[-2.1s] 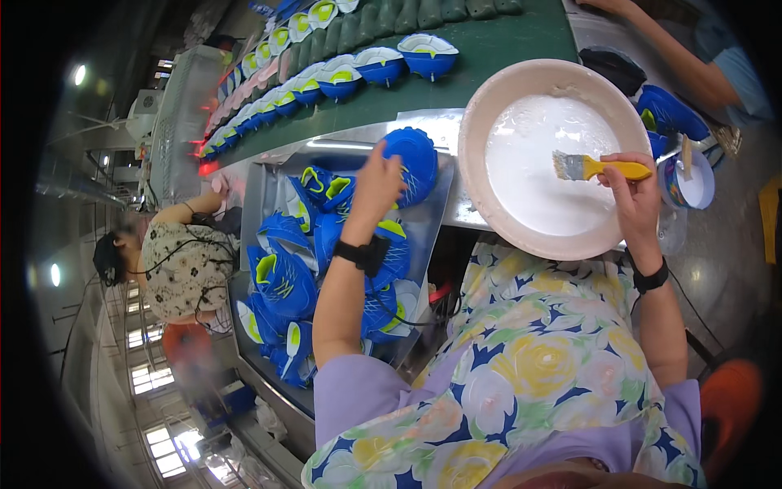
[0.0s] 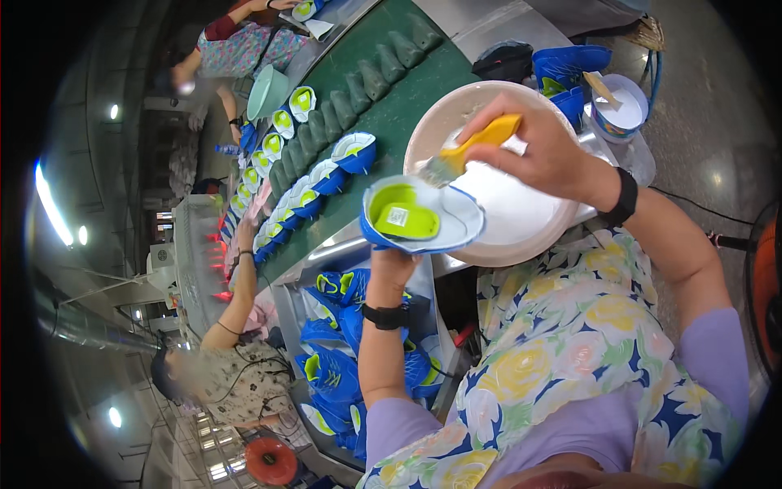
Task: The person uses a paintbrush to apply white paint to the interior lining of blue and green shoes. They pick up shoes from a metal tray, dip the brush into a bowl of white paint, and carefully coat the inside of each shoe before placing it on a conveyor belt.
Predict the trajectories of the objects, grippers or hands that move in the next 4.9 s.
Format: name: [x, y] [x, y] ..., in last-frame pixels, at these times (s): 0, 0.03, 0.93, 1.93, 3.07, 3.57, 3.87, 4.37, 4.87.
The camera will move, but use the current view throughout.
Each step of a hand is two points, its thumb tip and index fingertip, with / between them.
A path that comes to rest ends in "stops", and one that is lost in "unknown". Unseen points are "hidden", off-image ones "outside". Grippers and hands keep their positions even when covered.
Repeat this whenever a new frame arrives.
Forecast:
yellow-handled paintbrush: [467, 149] [464, 154] [488, 150] [537, 172] [486, 199] [493, 127] [488, 122] [492, 168] [486, 170]
blue and green shoe upper: [422, 216] [428, 219] [426, 203] [365, 139] stops
blue and green shoe upper: hidden hidden hidden [365, 279] [399, 245] [408, 230] [422, 198] [429, 184] [454, 237]
left hand: [388, 219]/[407, 201] [385, 216]/[413, 200] [378, 209]/[391, 187] [357, 265]/[353, 243] [391, 271]/[393, 249] [386, 232]/[380, 210] [389, 209]/[382, 185] [409, 204]/[383, 188] [417, 211]/[442, 197]
right hand: [474, 161]/[473, 136] [470, 169]/[467, 143] [493, 159]/[491, 145] [559, 162]/[558, 149] [489, 211]/[486, 196] [498, 126]/[494, 115] [479, 133]/[490, 111] [485, 156]/[500, 157] [492, 191]/[482, 167]

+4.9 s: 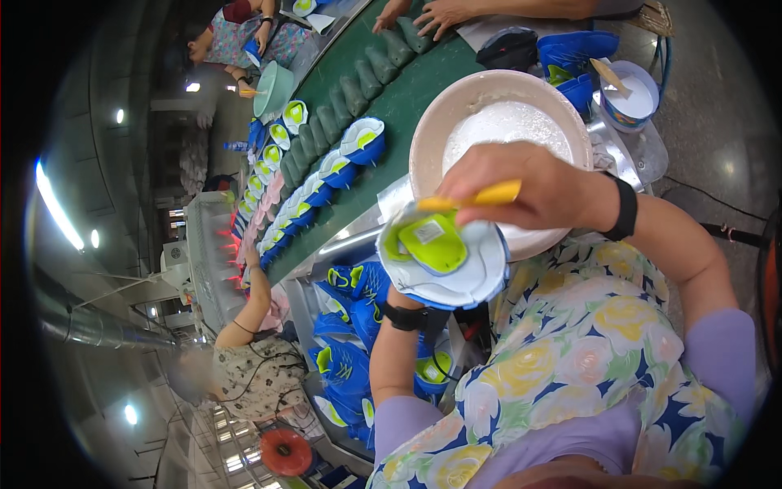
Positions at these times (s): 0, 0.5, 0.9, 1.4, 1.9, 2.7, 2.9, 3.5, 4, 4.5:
yellow-handled paintbrush: [462, 199] [493, 161] [492, 168] [505, 167] [547, 160] [546, 144] [544, 142] [487, 163] [487, 109] [486, 109]
blue and green shoe upper: [442, 254] [451, 237] [431, 223] [398, 195] [389, 118] [364, 122] stops
blue and green shoe upper: hidden hidden hidden hidden hidden [401, 270] [404, 268] [345, 257] [417, 207] [413, 156]
left hand: [409, 223]/[434, 206] [404, 223]/[424, 199] [383, 220]/[401, 195] [392, 221]/[376, 207] [392, 141]/[379, 134] [383, 262]/[375, 253] [393, 258]/[372, 257] [342, 271]/[333, 260] [389, 204]/[391, 186] [377, 181]/[378, 159]
right hand: [468, 223]/[457, 197] [483, 162]/[489, 146] [495, 178]/[495, 162] [509, 171]/[512, 153] [559, 158]/[559, 145] [555, 135]/[554, 129] [548, 135]/[551, 130] [491, 166]/[494, 154] [494, 113]/[489, 100] [477, 98]/[498, 92]

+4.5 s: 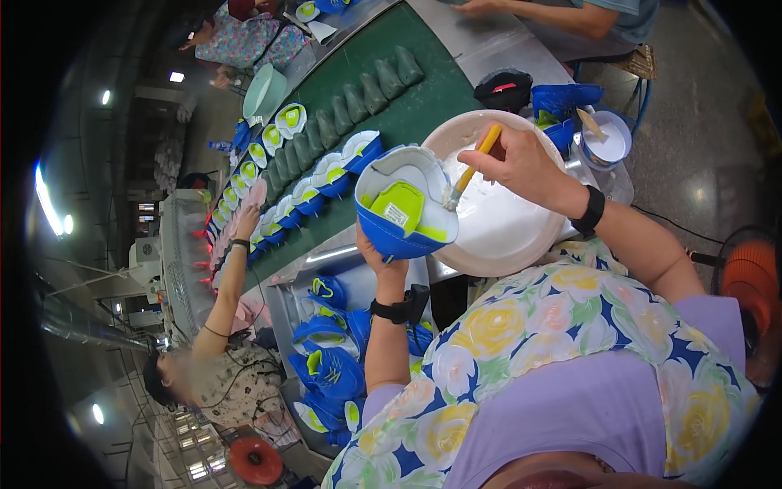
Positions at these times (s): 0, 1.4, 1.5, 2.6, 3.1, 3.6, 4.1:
yellow-handled paintbrush: [472, 169] [482, 141] [455, 142] [511, 159] [525, 168] [497, 182] [505, 161]
blue and green shoe upper: [406, 203] [425, 216] [433, 217] [381, 140] [378, 135] stops
blue and green shoe upper: [326, 292] [326, 292] [326, 292] [326, 292] [326, 287] [392, 271] [374, 240]
left hand: [370, 218]/[371, 198] [381, 208]/[399, 189] [392, 204]/[407, 186] [379, 160]/[376, 152] [335, 267]/[310, 271] [396, 282]/[389, 270] [362, 244]/[351, 231]
right hand: [465, 161]/[484, 152] [477, 151]/[480, 136] [464, 156]/[465, 140] [513, 145]/[520, 145] [529, 137]/[529, 144] [498, 184]/[502, 177] [505, 169]/[504, 158]

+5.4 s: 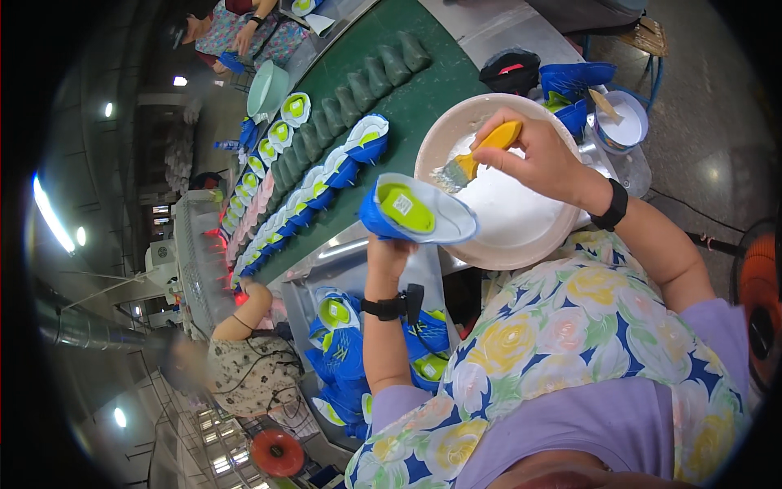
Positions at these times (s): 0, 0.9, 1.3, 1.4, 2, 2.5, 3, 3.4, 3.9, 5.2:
yellow-handled paintbrush: [477, 156] [471, 174] [517, 166] [521, 170] [531, 165] [497, 190] [488, 203] [514, 163] [504, 132] [513, 156]
blue and green shoe upper: [415, 210] [433, 211] [381, 140] [398, 127] [382, 128] stops
blue and green shoe upper: [428, 333] [428, 333] [428, 333] [428, 333] [428, 333] [436, 340] [438, 339] [389, 249] [433, 186] [481, 219]
left hand: [395, 219]/[405, 201] [393, 213]/[401, 190] [383, 158]/[384, 153] [393, 143]/[389, 137] [394, 288]/[381, 276] [429, 304]/[425, 299] [439, 319]/[430, 306] [375, 269]/[368, 256] [415, 208]/[408, 196] [435, 200]/[454, 186]
right hand: [477, 162]/[480, 146] [483, 189]/[477, 177] [525, 172]/[525, 157] [530, 175]/[529, 162] [543, 151]/[540, 146] [500, 192]/[501, 180] [492, 213]/[491, 199] [515, 170]/[512, 159] [497, 135]/[510, 121] [510, 154]/[514, 143]

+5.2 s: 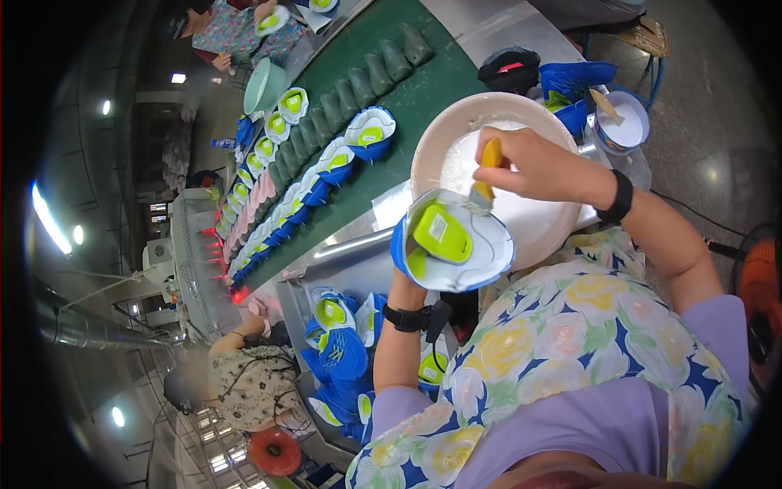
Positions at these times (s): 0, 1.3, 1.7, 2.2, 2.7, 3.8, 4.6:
yellow-handled paintbrush: [486, 175] [532, 185] [546, 176] [539, 170] [535, 167] [500, 146] [504, 107]
blue and green shoe upper: [452, 242] [389, 121] [383, 117] stops
blue and green shoe upper: [332, 311] [332, 311] [332, 311] [337, 294] [334, 276] [375, 236] [420, 179]
left hand: [409, 217]/[430, 201] [390, 136]/[384, 126] [335, 220]/[308, 215] [351, 295]/[314, 302] [326, 274]/[324, 272] [339, 234]/[345, 215] [387, 190]/[374, 173]
right hand: [482, 174]/[488, 160] [538, 181]/[542, 173] [557, 165]/[556, 157] [546, 156]/[546, 153] [542, 155]/[543, 152] [505, 149]/[500, 137] [496, 107]/[514, 95]

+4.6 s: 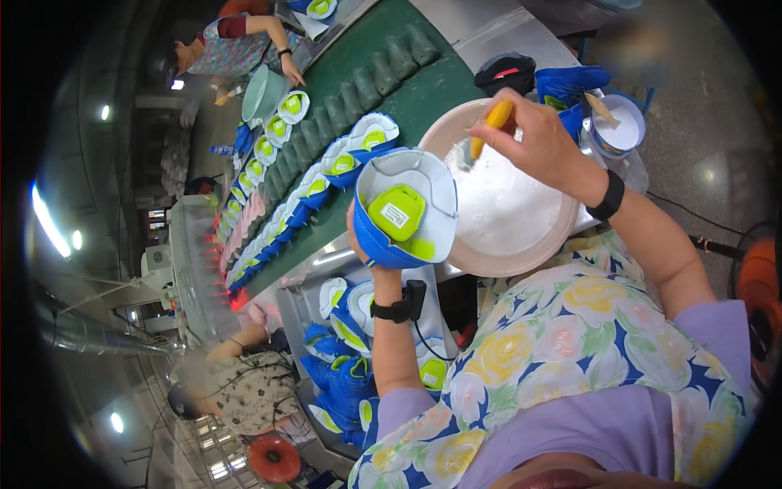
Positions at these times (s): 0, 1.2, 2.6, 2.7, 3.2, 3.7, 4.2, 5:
yellow-handled paintbrush: [484, 134] [444, 211] [528, 155] [509, 130] [512, 148] [548, 177] [551, 161] [514, 204]
blue and green shoe upper: [404, 208] [465, 248] [442, 219] [453, 216] [410, 175] [395, 120] stops
blue and green shoe upper: [365, 306] [365, 306] [365, 306] [365, 306] [365, 306] [365, 306] [395, 296] [438, 273]
left hand: [374, 218]/[361, 200] [434, 214]/[465, 208] [399, 211]/[409, 190] [404, 209]/[413, 187] [392, 192]/[378, 177] [401, 144]/[391, 137] [391, 287]/[367, 280] [425, 305]/[408, 295]
right hand: [476, 135]/[495, 121] [454, 230]/[442, 212] [527, 165]/[528, 150] [515, 143]/[517, 119] [506, 135]/[523, 137] [554, 174]/[558, 162] [563, 150]/[561, 143] [513, 212]/[514, 195]

